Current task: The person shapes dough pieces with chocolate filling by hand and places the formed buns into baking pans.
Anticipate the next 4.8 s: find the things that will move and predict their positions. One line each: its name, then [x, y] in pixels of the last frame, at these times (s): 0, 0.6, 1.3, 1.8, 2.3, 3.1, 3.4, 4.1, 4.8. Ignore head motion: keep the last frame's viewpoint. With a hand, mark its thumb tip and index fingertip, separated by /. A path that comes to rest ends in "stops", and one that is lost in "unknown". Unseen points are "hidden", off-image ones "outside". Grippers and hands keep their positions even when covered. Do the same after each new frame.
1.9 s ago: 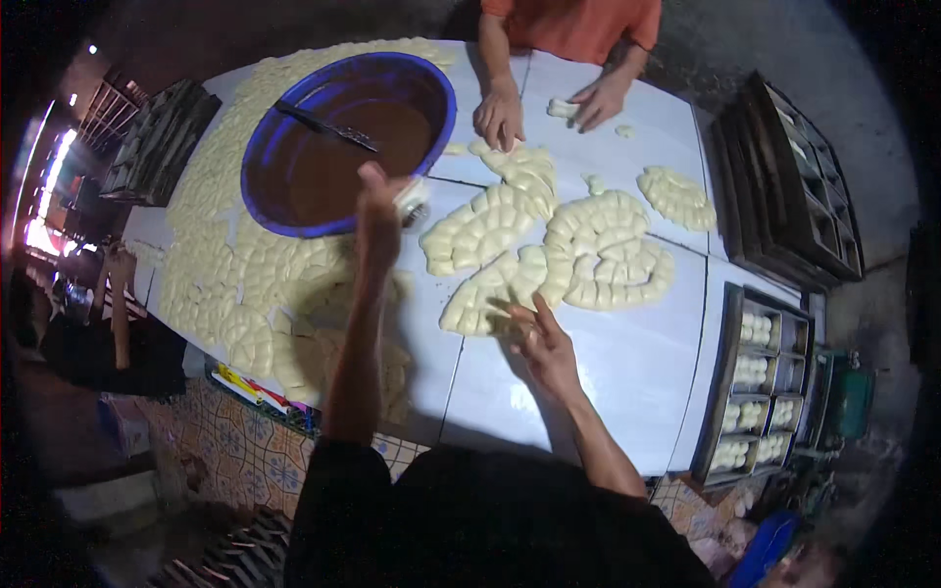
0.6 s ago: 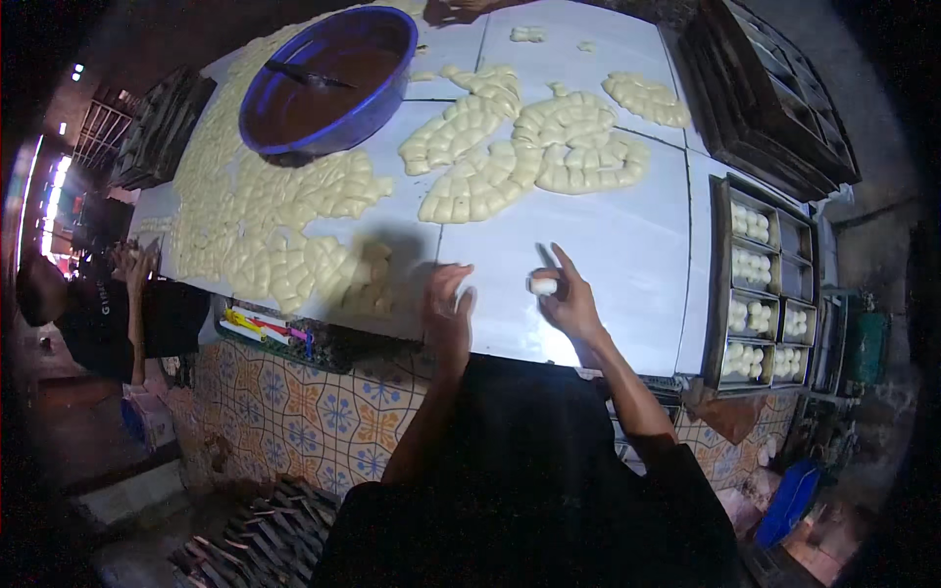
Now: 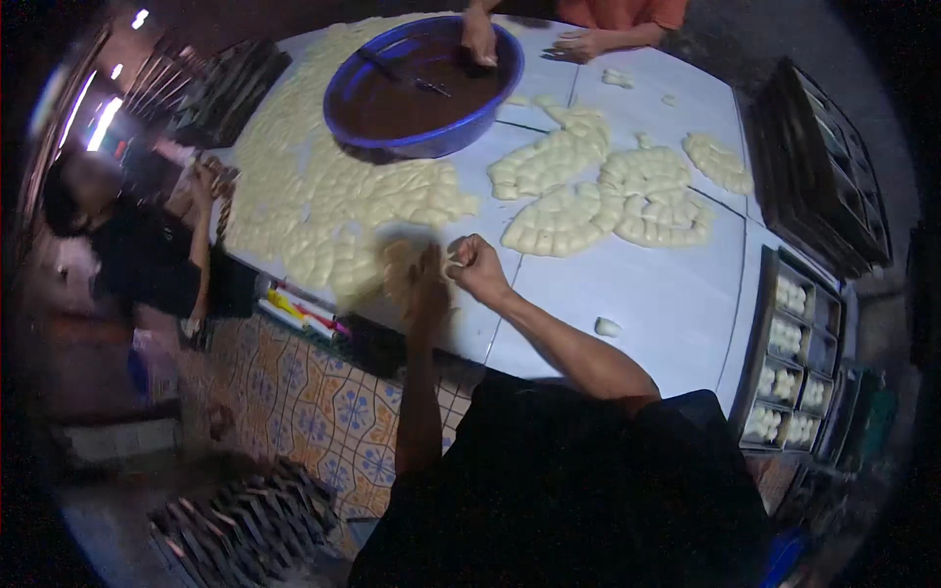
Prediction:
small dough bun: [453, 265] [622, 299] [618, 252] [484, 120] [592, 233] [608, 343] [629, 316] [621, 311] [621, 311]
small dough bun: hidden hidden hidden hidden hidden hidden hidden [472, 253] [568, 280]
left hand: [457, 276]/[452, 243] [612, 296]/[617, 278] [518, 235]/[601, 246] [491, 78]/[480, 115] [590, 258]/[593, 229] [611, 356]/[615, 302] [524, 286]/[518, 272] [465, 301]/[441, 281] [567, 284]/[566, 270]
right hand: [476, 260]/[485, 247] [637, 315]/[654, 284] [603, 277]/[601, 231] [608, 249]/[623, 215] [596, 261]/[599, 244] [609, 341]/[602, 313] [629, 323]/[627, 306] [505, 265]/[498, 246] [582, 271]/[576, 259]

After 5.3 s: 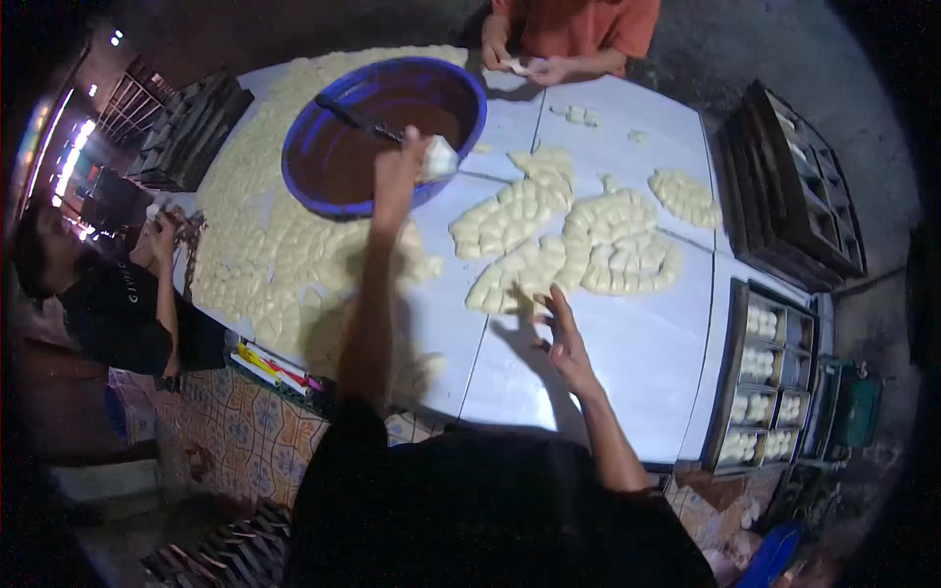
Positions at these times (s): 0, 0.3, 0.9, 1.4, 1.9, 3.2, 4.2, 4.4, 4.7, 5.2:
small dough bun: [437, 157] [403, 188] [537, 321] [561, 392] [587, 382] [595, 384] [595, 384] [595, 384] hidden hidden
small dough bun: hidden hidden hidden hidden hidden [546, 371] [527, 304] [543, 327] [573, 374] [594, 397]
left hand: [411, 130]/[431, 140] [409, 127]/[413, 167] [534, 336]/[535, 305] [560, 380]/[553, 373] [441, 375]/[444, 371] [512, 345]/[541, 338] [508, 277]/[524, 279] [545, 338]/[543, 308] [566, 367]/[567, 365] [580, 406]/[584, 379]
right hand: [559, 346]/[554, 281] [545, 330]/[545, 288] [550, 341]/[548, 315] [564, 385]/[561, 370] [590, 387]/[611, 353] [526, 377]/[526, 335] [546, 308]/[537, 298] [554, 348]/[553, 322] [573, 375]/[574, 354] [593, 402]/[593, 376]

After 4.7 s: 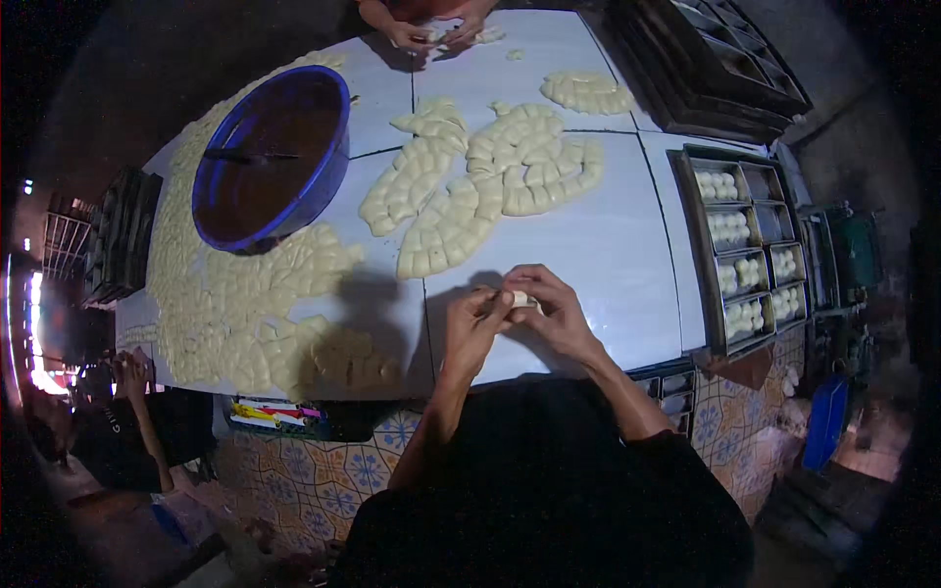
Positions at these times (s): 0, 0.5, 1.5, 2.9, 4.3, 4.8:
small dough bun: [522, 300] [561, 317] [537, 291] hidden hidden hidden
slab of cut dough pieces: [350, 357] [350, 357] [350, 357] [350, 357] [346, 351] [550, 275]
left hand: [511, 295]/[515, 294] [544, 331]/[536, 302] [507, 285]/[495, 261] [466, 300]/[462, 292] [340, 354]/[331, 349] [515, 272]/[510, 239]
right hand: [520, 301]/[514, 280] [561, 323]/[552, 297] [533, 321]/[527, 285] [667, 245]/[660, 231] [334, 335]/[332, 314] [591, 278]/[599, 255]

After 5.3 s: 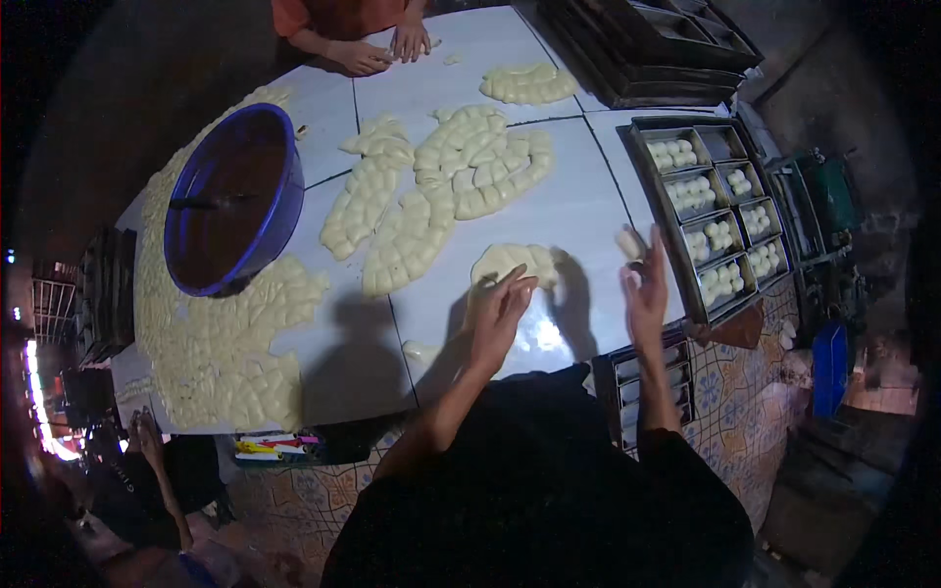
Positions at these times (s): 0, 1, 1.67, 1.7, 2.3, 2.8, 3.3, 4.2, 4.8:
small dough bun: [629, 243] [449, 294] [297, 202] [326, 211] [484, 292] [553, 326] [582, 273] stops
small dough bun: [418, 351] [418, 351] [418, 351] [418, 351] [418, 351] [418, 351] [418, 351] [414, 330] [269, 237]
left hand: [523, 290]/[530, 272] [402, 298]/[434, 276] [276, 177]/[298, 200] [283, 190]/[322, 203] [477, 298]/[475, 290] [550, 330]/[540, 302] [361, 386]/[364, 381] [394, 333]/[398, 317] [258, 194]/[272, 227]
right hand: [616, 273]/[631, 236] [424, 303]/[411, 275] [433, 247]/[428, 224] [434, 244]/[424, 231] [491, 296]/[482, 277] [560, 322]/[551, 296] [471, 336]/[447, 319] [391, 337]/[379, 322] [410, 271]/[410, 220]

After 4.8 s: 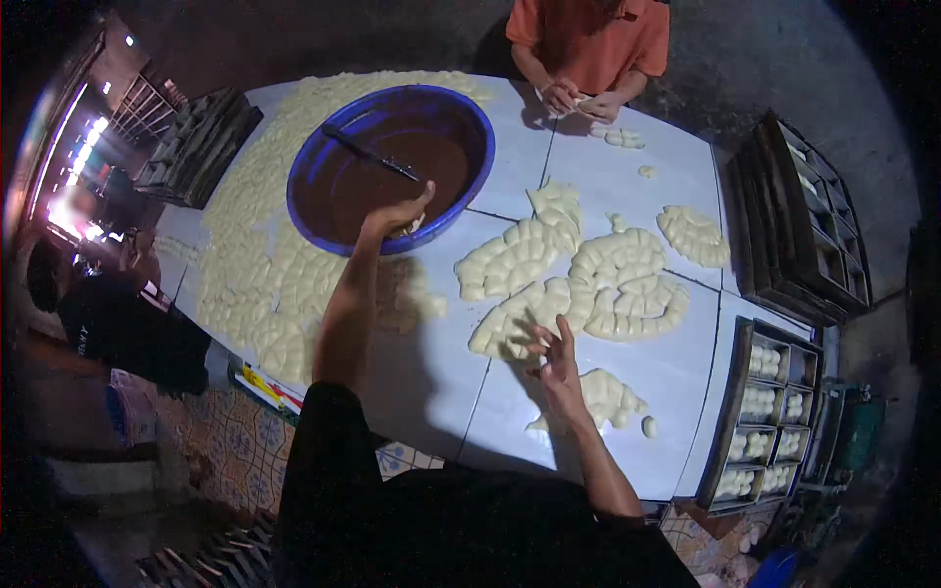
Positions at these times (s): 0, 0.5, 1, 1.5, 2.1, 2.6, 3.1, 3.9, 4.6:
slab of cut dough pieces: [603, 398] [603, 398] [603, 398] [603, 398] [603, 398] [606, 397] [577, 400] [591, 398] [591, 398]
small dough bun: [410, 223] [543, 355] [606, 438] [649, 432] [655, 427] stops
small dough bun: hidden hidden hidden hidden hidden [729, 446] [694, 407] stops
small dough bun: hidden hidden hidden hidden hidden hidden [613, 385] [615, 400] [426, 220]
left hand: [428, 180]/[417, 214] [531, 334]/[542, 330] [608, 427]/[603, 429] [620, 457]/[633, 436] [615, 408]/[630, 379] [624, 386]/[640, 360] [603, 377]/[612, 360] [613, 415]/[617, 407] [429, 159]/[437, 210]
right hand: [547, 366]/[560, 312] [562, 364]/[557, 355] [612, 442]/[614, 429] [648, 440]/[653, 420] [641, 411]/[650, 393] [741, 457]/[742, 436] [630, 394]/[640, 391] [641, 426]/[620, 399] [568, 379]/[582, 325]

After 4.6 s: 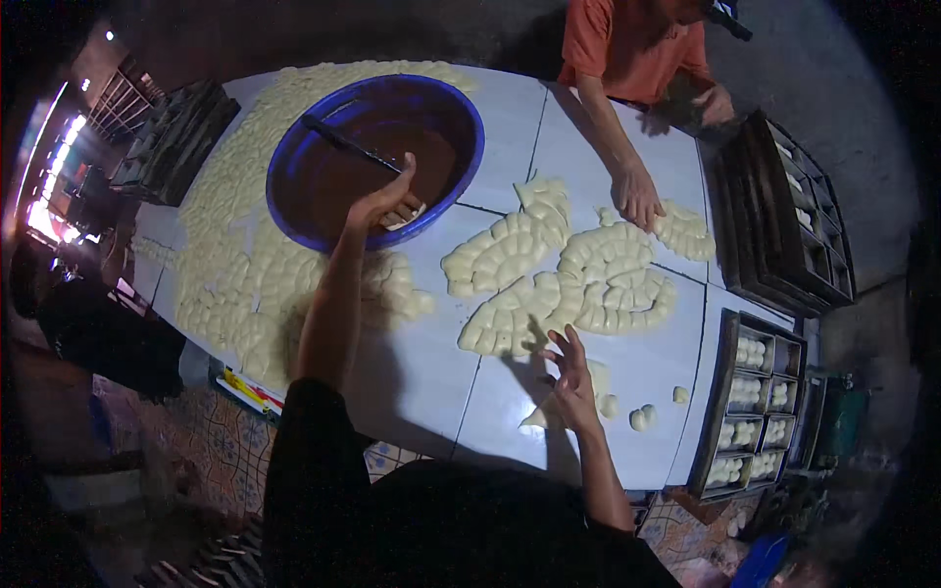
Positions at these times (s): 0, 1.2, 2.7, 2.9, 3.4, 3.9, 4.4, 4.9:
small dough bun: [681, 395] [681, 395] [578, 358] [412, 184] [518, 317] [585, 394] [610, 467] [639, 423]
small dough bun: [401, 216] [607, 447] [645, 434] stops
left hand: [404, 152]/[412, 205] [614, 452]/[615, 443] [487, 333]/[553, 334] [402, 159]/[420, 178] [459, 253]/[515, 281] [577, 395]/[580, 383] [615, 455]/[628, 426] [568, 400]/[574, 389]
right hand: [560, 377]/[569, 319] [629, 444]/[628, 428] [570, 400]/[544, 345] [576, 380]/[565, 322] [554, 343]/[538, 330] [599, 395]/[597, 382] [621, 457]/[611, 434] [651, 429]/[655, 414]

